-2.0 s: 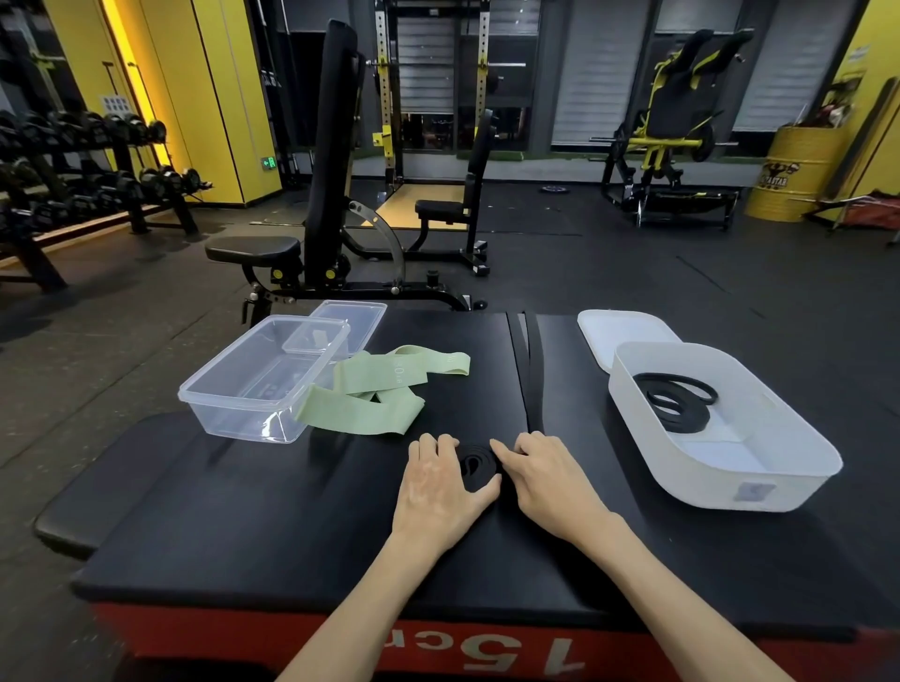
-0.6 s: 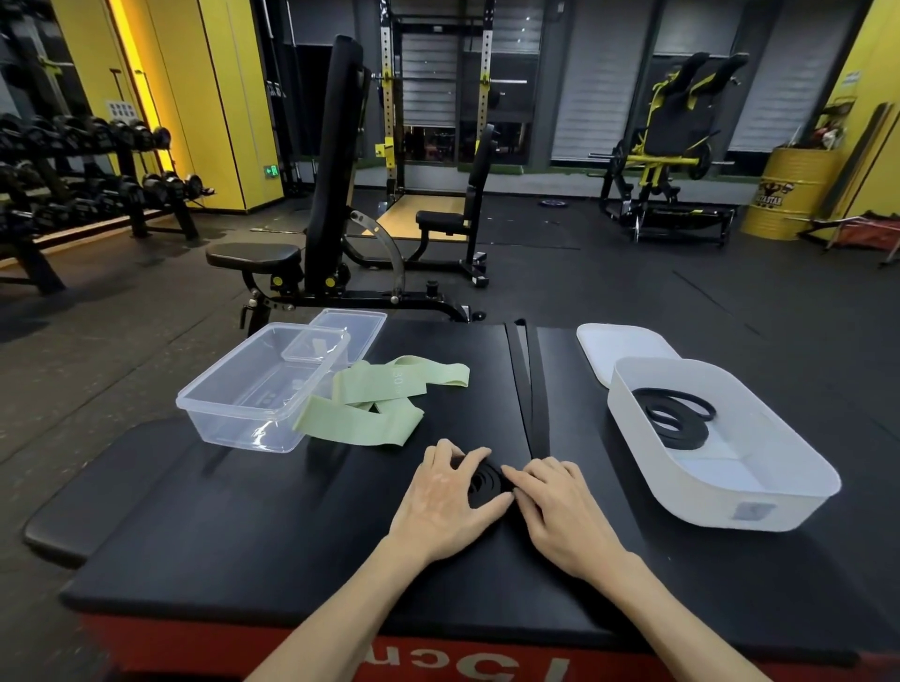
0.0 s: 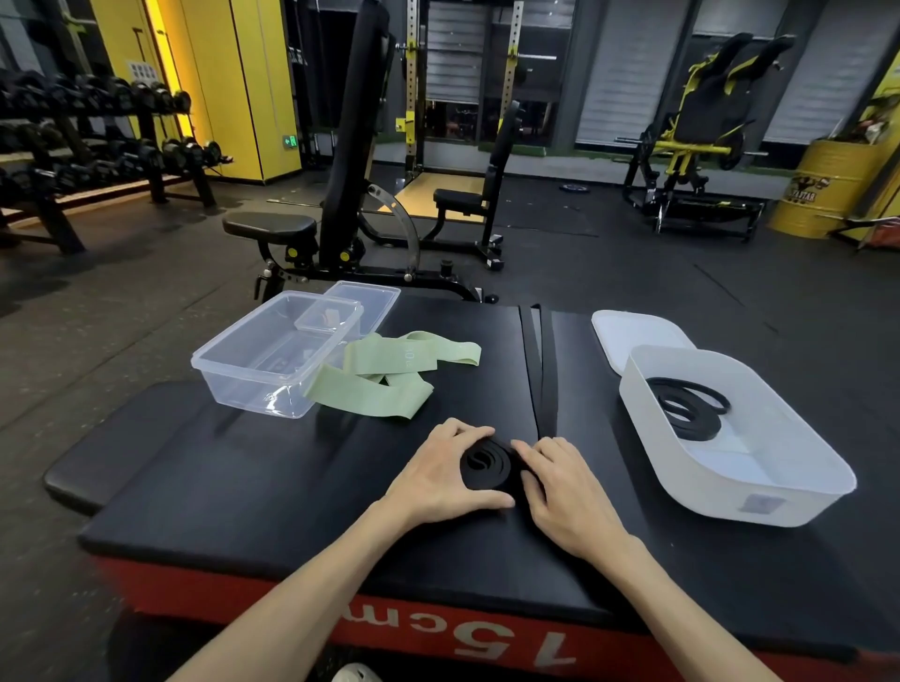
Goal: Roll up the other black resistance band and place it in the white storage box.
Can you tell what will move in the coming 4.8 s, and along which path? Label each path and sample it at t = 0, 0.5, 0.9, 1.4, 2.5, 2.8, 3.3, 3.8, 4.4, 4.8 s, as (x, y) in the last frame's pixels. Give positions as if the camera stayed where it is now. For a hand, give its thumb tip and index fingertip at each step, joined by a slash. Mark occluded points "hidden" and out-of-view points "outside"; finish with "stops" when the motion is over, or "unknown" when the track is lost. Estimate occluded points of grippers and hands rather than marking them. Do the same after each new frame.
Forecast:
left hand: (514, 499)/(494, 426) (508, 504)/(509, 434) (514, 505)/(497, 433) (507, 500)/(498, 432) (490, 493)/(486, 425) (505, 493)/(482, 425) (511, 492)/(486, 424) (508, 495)/(485, 425) (509, 502)/(491, 424) (512, 501)/(493, 429)

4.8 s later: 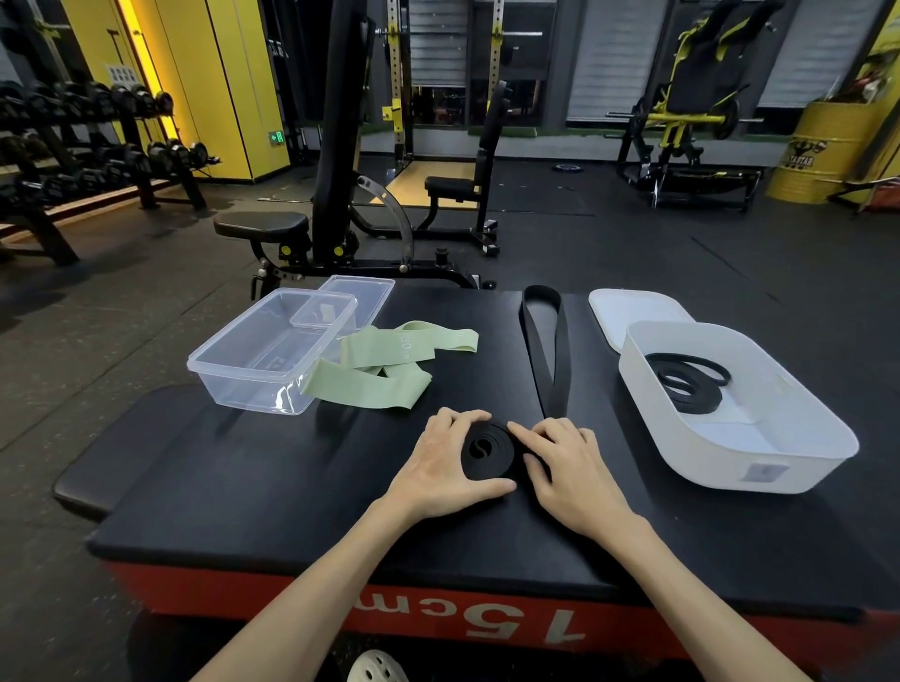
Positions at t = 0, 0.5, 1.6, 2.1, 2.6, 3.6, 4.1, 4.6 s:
left hand: (514, 484)/(493, 414) (502, 488)/(487, 407) (498, 493)/(495, 416) (523, 484)/(484, 418) (512, 486)/(501, 420) (515, 481)/(498, 416) stops

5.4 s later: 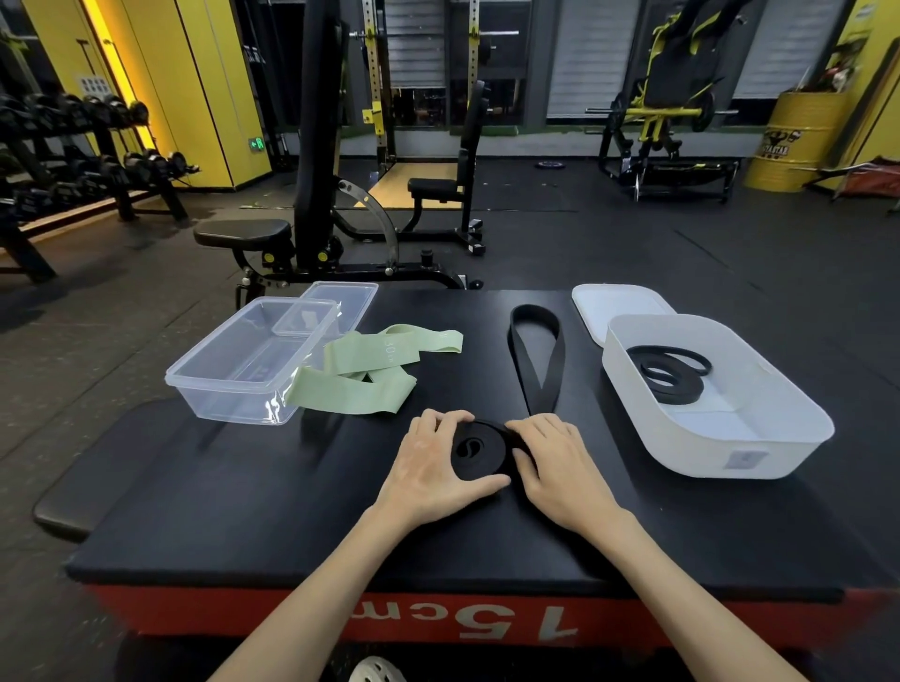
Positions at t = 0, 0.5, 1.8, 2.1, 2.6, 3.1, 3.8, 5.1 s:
left hand: (507, 479)/(475, 415) (497, 483)/(477, 415) (513, 480)/(479, 414) (494, 493)/(483, 410) (514, 479)/(477, 416) (503, 485)/(484, 411) (510, 494)/(496, 413) (502, 474)/(477, 407)
right hand: (519, 453)/(508, 428) (525, 447)/(504, 422) (517, 448)/(501, 418) (518, 449)/(502, 419) (519, 449)/(507, 420) (519, 450)/(503, 422) (529, 450)/(513, 432) (528, 449)/(529, 425)

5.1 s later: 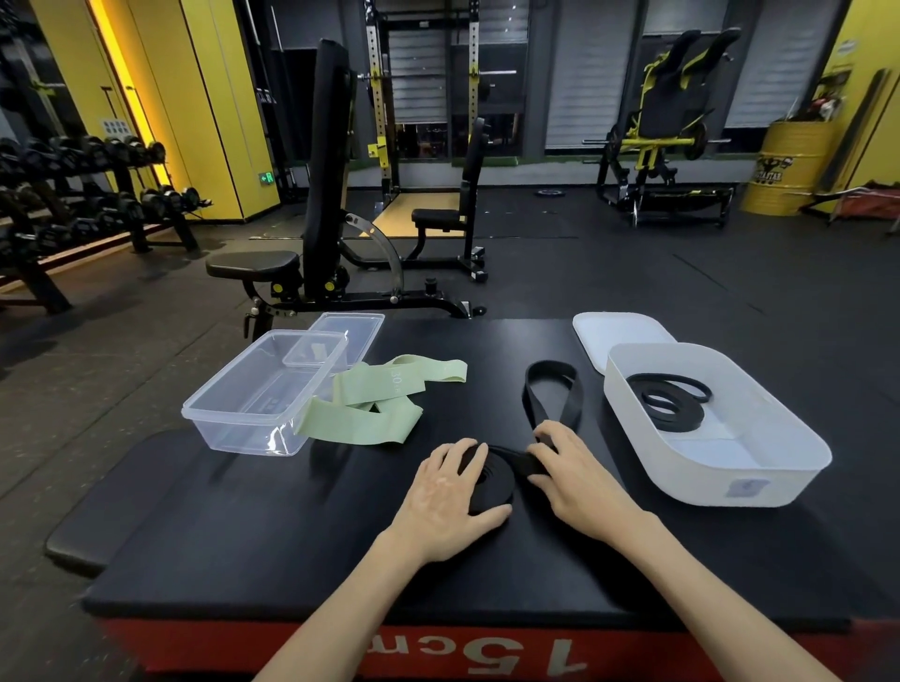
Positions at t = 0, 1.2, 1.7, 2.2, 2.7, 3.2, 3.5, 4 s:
left hand: (509, 504)/(483, 436) (499, 499)/(465, 429) (507, 492)/(463, 427) (489, 508)/(470, 434) (513, 493)/(467, 432) (498, 514)/(481, 437) (505, 511)/(478, 440) (518, 504)/(474, 440)
right hand: (533, 479)/(534, 454) (529, 465)/(525, 464) (514, 475)/(519, 481) (525, 469)/(503, 444) (521, 472)/(523, 470) (541, 487)/(531, 460) (544, 495)/(537, 478) (530, 502)/(522, 473)

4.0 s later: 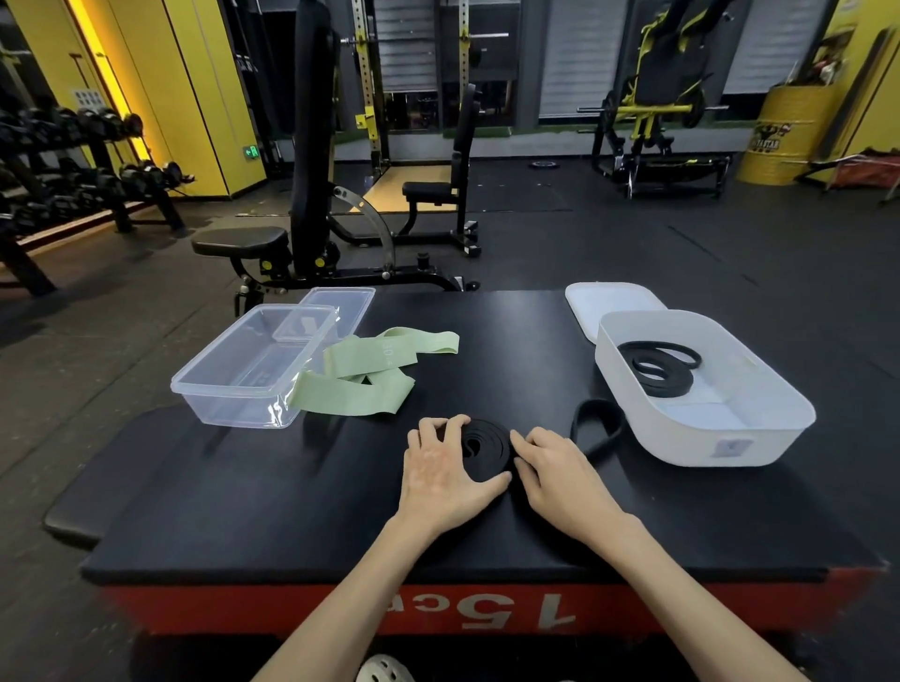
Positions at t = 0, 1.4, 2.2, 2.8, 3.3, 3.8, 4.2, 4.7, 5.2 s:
left hand: (509, 469)/(466, 408) (501, 472)/(472, 402) (509, 467)/(452, 397) (483, 477)/(454, 396) (499, 466)/(451, 392) (482, 473)/(450, 397) (494, 472)/(446, 397) (484, 473)/(439, 402) (495, 486)/(451, 399)
right hand: (521, 467)/(513, 440) (533, 453)/(516, 426) (522, 434)/(519, 436) (537, 439)/(512, 409) (523, 433)/(523, 438) (531, 441)/(529, 432) (517, 440)/(519, 439) (529, 444)/(523, 438) (526, 459)/(519, 429)

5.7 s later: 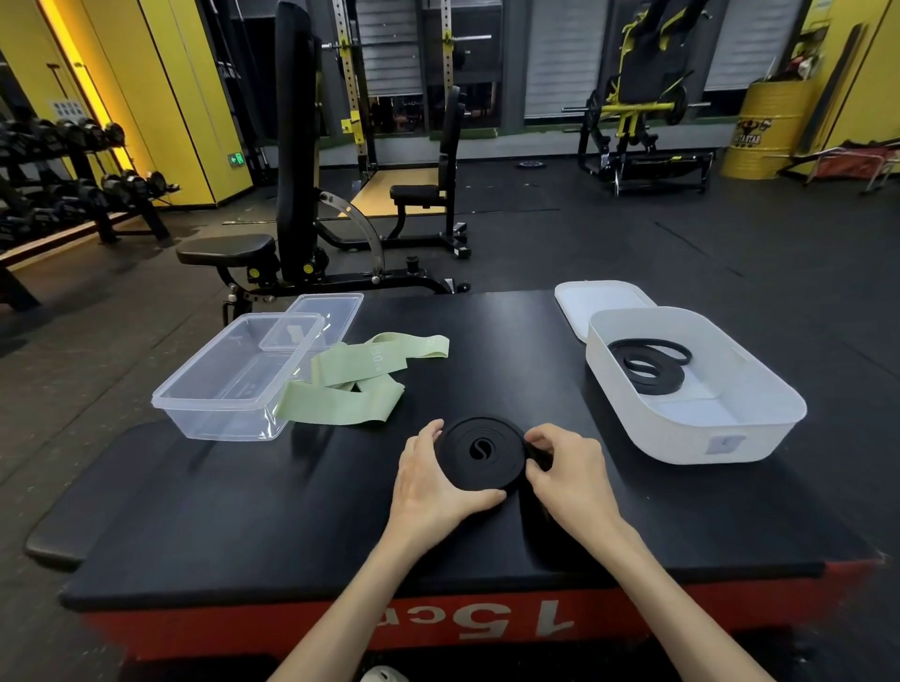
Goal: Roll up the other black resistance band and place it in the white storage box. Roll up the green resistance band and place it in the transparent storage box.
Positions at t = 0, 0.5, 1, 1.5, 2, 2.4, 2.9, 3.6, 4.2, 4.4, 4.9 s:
wide black resistance band: (481, 453) (488, 439) (486, 445) (491, 444) (569, 376) (672, 368) (686, 400) (687, 408) (694, 407) stops
left hand: (504, 493)/(441, 414) (523, 469)/(448, 409) (510, 487)/(442, 411) (454, 429)/(442, 407) (459, 443)/(448, 417) (458, 444)/(448, 418) (457, 443)/(448, 417) (459, 443)/(449, 418) (448, 443)/(448, 425) (404, 430)/(404, 409) (359, 418)/(365, 407)
right hand: (533, 459)/(522, 438) (501, 431)/(520, 423) (486, 435)/(509, 413) (485, 436)/(509, 413) (569, 371)/(590, 356) (668, 361)/(694, 359) (678, 405)/(700, 399) (680, 417)/(700, 417) (641, 352)/(655, 359) (563, 379)/(550, 364) (491, 428)/(476, 423)

